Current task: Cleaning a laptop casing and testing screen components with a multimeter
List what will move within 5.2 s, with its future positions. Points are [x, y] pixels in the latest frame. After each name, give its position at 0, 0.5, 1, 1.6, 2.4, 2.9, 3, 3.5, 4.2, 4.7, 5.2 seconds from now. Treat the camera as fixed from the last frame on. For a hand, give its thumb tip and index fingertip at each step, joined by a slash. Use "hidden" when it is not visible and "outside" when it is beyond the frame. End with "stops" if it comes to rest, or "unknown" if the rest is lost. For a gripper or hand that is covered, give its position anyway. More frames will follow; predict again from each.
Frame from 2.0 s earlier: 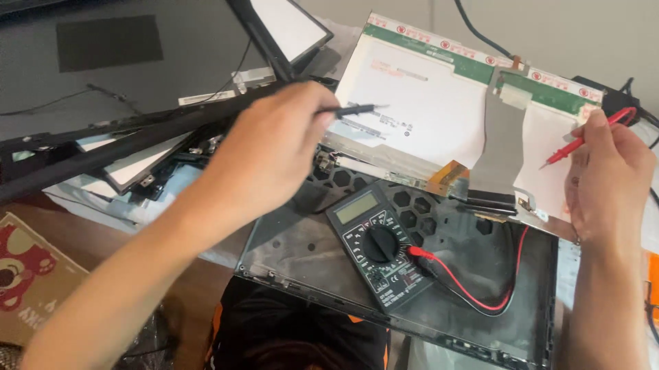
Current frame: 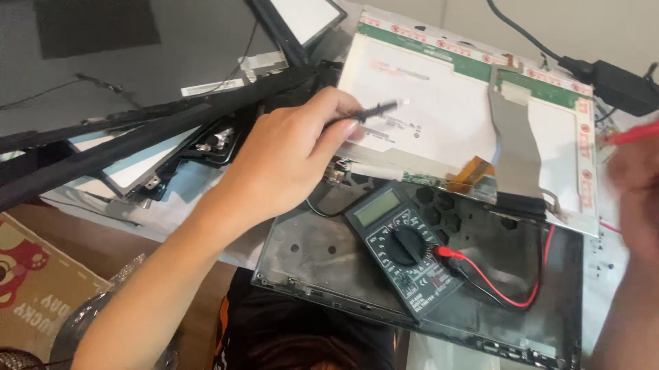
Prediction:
black multimeter probe: [371, 112] [351, 89] [369, 99] [371, 118] [370, 128] [376, 136] [375, 140] [374, 134] [382, 140] [372, 117] [364, 117]
red multimeter probe: [633, 135] [444, 174] [491, 142] [453, 173] [441, 182] [457, 174] [453, 175] [433, 176] [432, 177] [483, 151] [468, 174]
narrow inverter board in white sleeve: [396, 175] [375, 158] [399, 161] [395, 169] [396, 165] [404, 163] [404, 163] [399, 165] [401, 166] [412, 150] [402, 161]
left hand: [350, 126]/[354, 119] [325, 119]/[349, 125] [356, 150]/[363, 139] [355, 157]/[357, 161] [343, 159]/[350, 170] [351, 162]/[360, 163] [353, 162]/[361, 164] [351, 161]/[347, 163] [332, 159]/[338, 167] [321, 149]/[345, 142] [345, 154]/[346, 153]
right hand: outside/[653, 109] [426, 194]/[431, 177] [454, 162]/[477, 159] [431, 179]/[438, 176] [450, 182]/[435, 192] [450, 175]/[454, 191] [453, 172]/[451, 192] [444, 198]/[435, 192] [444, 179]/[435, 195] [470, 178]/[468, 180] [446, 176]/[457, 192]

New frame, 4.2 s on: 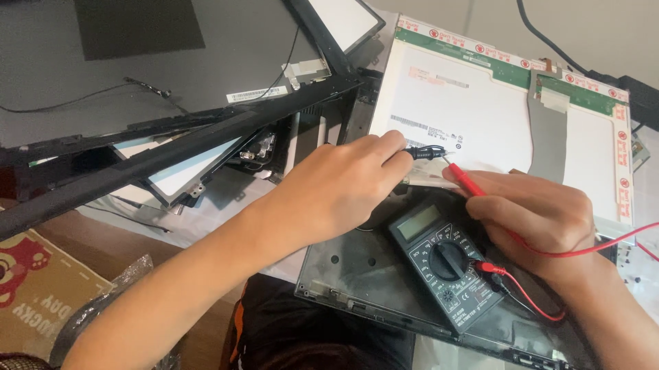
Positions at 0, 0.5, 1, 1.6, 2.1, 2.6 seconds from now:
black multimeter probe: [424, 152] [413, 128] [406, 128] [420, 110] [420, 100] [407, 73]
red multimeter probe: [474, 190] [527, 166] [516, 190] [658, 132] [554, 130] [598, 101]
narrow inverter board in white sleeve: [432, 177] [444, 161] [441, 172] [559, 127] [463, 152] [454, 148]
left hand: [370, 169]/[378, 178] [358, 158]/[382, 153] [385, 165]/[384, 163] [438, 142]/[408, 146] [451, 141]/[410, 143] [412, 129]/[396, 119]
right hand: [487, 194]/[476, 209] [511, 192]/[509, 195] [493, 192]/[504, 208] [550, 165]/[648, 149] [485, 176]/[548, 153] outside/[572, 113]

